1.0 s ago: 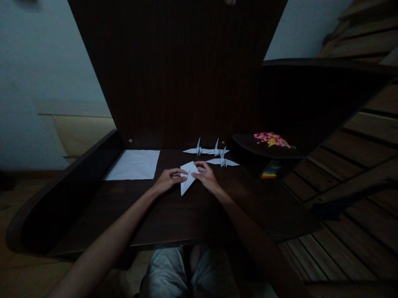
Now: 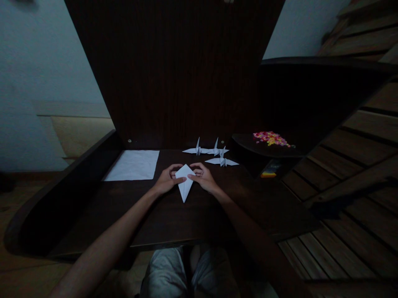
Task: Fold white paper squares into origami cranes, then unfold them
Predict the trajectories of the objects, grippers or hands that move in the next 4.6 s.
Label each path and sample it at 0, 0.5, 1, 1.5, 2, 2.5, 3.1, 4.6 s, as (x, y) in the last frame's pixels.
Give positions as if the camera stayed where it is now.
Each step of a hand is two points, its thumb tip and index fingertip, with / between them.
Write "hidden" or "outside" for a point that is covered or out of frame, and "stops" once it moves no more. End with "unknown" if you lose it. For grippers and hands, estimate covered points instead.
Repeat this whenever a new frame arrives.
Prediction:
partly folded white origami paper: (185, 180) (184, 181) (184, 184) (184, 182) (184, 186) (184, 187) (185, 183) (186, 169)
left hand: (187, 179)/(183, 167) (185, 180)/(181, 168) (183, 182)/(185, 181) (182, 182)/(183, 168) (178, 182)/(184, 183) (179, 185)/(183, 184) (182, 181)/(181, 164) (183, 171)/(184, 165)
right hand: (188, 177)/(191, 168) (189, 177)/(190, 170) (189, 179)/(187, 178) (191, 180)/(187, 168) (192, 181)/(184, 183) (190, 185)/(186, 183) (190, 177)/(188, 178) (191, 169)/(189, 168)

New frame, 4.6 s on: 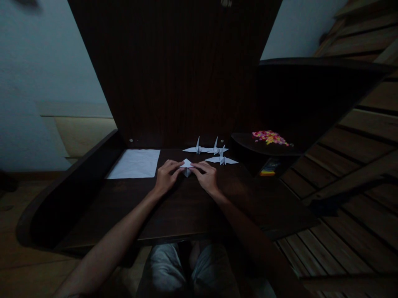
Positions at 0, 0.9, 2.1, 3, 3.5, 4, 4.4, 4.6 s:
partly folded white origami paper: (187, 167) (184, 170) (187, 178) (185, 179) stops
left hand: (183, 169)/(185, 163) (184, 167)/(181, 157) (183, 166)/(183, 170) (178, 176)/(181, 173) (181, 188)/(180, 181) (178, 190)/(178, 182) (178, 190)/(176, 184) (178, 189)/(175, 184)
right hand: (191, 168)/(189, 166) (191, 168)/(189, 164) (195, 174)/(191, 170) (194, 173)/(190, 172) (191, 186)/(190, 181) stops

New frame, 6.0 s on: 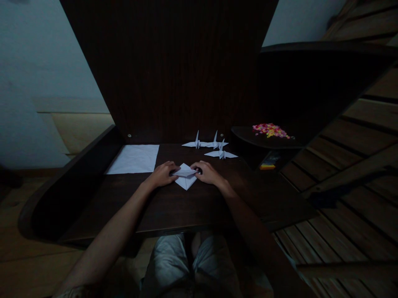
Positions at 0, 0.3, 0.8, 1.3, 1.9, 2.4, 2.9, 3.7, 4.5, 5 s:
left hand: (177, 176)/(181, 169) (177, 173)/(181, 171) (184, 173)/(181, 176) (182, 176)/(183, 173) (183, 173)/(181, 163) (182, 173)/(182, 167) (182, 174)/(182, 167) (182, 177)/(190, 172) (182, 176)/(184, 161) (181, 171)/(182, 172)
right hand: (196, 174)/(190, 170) (193, 172)/(189, 169) (193, 168)/(193, 165) (194, 169)/(193, 166) (190, 164)/(191, 166) (197, 163)/(192, 162) (192, 168)/(191, 164) (191, 164)/(190, 164) (187, 177)/(184, 172) (188, 172)/(186, 167)

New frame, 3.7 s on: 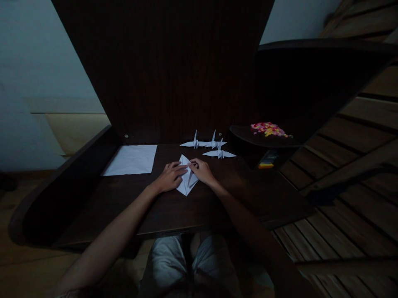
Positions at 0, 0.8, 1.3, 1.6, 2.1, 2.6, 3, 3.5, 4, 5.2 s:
partly folded white origami paper: (187, 176) (185, 179) (182, 176) (184, 174) (185, 176) (178, 167) (181, 172) (182, 174) (182, 175) (189, 172)
left hand: (180, 178)/(188, 172) (181, 176)/(182, 161) (179, 171)/(180, 172) (183, 169)/(184, 169) (186, 172)/(186, 169) (176, 161)/(178, 159) (173, 157)/(180, 163) (177, 171)/(177, 161) (177, 190)/(179, 172) (182, 172)/(182, 168)
right hand: (189, 164)/(188, 164) (186, 177)/(182, 172) (186, 173)/(184, 167) (187, 169)/(187, 163) (188, 163)/(186, 161) (192, 160)/(197, 151) (187, 165)/(190, 162) (189, 171)/(187, 167) (186, 182)/(184, 172) (191, 170)/(190, 166)

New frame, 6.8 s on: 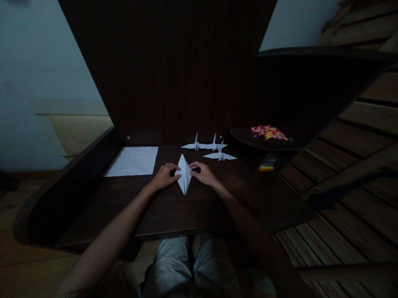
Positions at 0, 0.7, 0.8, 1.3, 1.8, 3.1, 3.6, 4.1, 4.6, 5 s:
left hand: (181, 175)/(181, 171) (183, 182)/(185, 172) (181, 182)/(186, 173) (173, 175)/(181, 175) (180, 179)/(184, 174) (183, 178)/(185, 177) (180, 171)/(181, 172) (183, 175)/(183, 172) (178, 161)/(176, 163) (185, 171)/(185, 170)
right hand: (190, 172)/(188, 167) (188, 173)/(183, 166) (188, 173)/(184, 168) (191, 172)/(190, 165) (187, 176)/(183, 168) (191, 173)/(185, 171) (192, 175)/(185, 167) (191, 170)/(186, 169) (190, 164)/(191, 158) (188, 168)/(187, 167)

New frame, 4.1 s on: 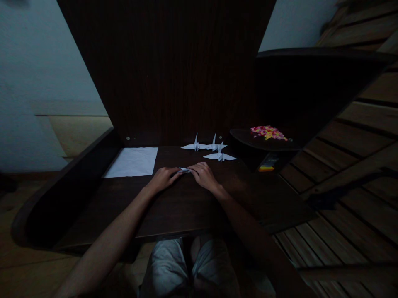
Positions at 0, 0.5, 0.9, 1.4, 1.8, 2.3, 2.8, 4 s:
partly folded white origami paper: (184, 171) (179, 168) (185, 173) (185, 181) (180, 170) (183, 172) (182, 174) (183, 177)
left hand: (182, 175)/(183, 172) (177, 162)/(176, 164) (185, 172)/(184, 170) (188, 182)/(186, 179) (182, 168)/(180, 167) (179, 172)/(175, 165) (179, 175)/(177, 172) (182, 177)/(183, 168)
right hand: (190, 170)/(186, 169) (190, 164)/(191, 158) (188, 168)/(187, 168) (193, 161)/(195, 170) (185, 170)/(188, 173) (188, 170)/(191, 175) (186, 176)/(180, 172) (186, 175)/(190, 172)

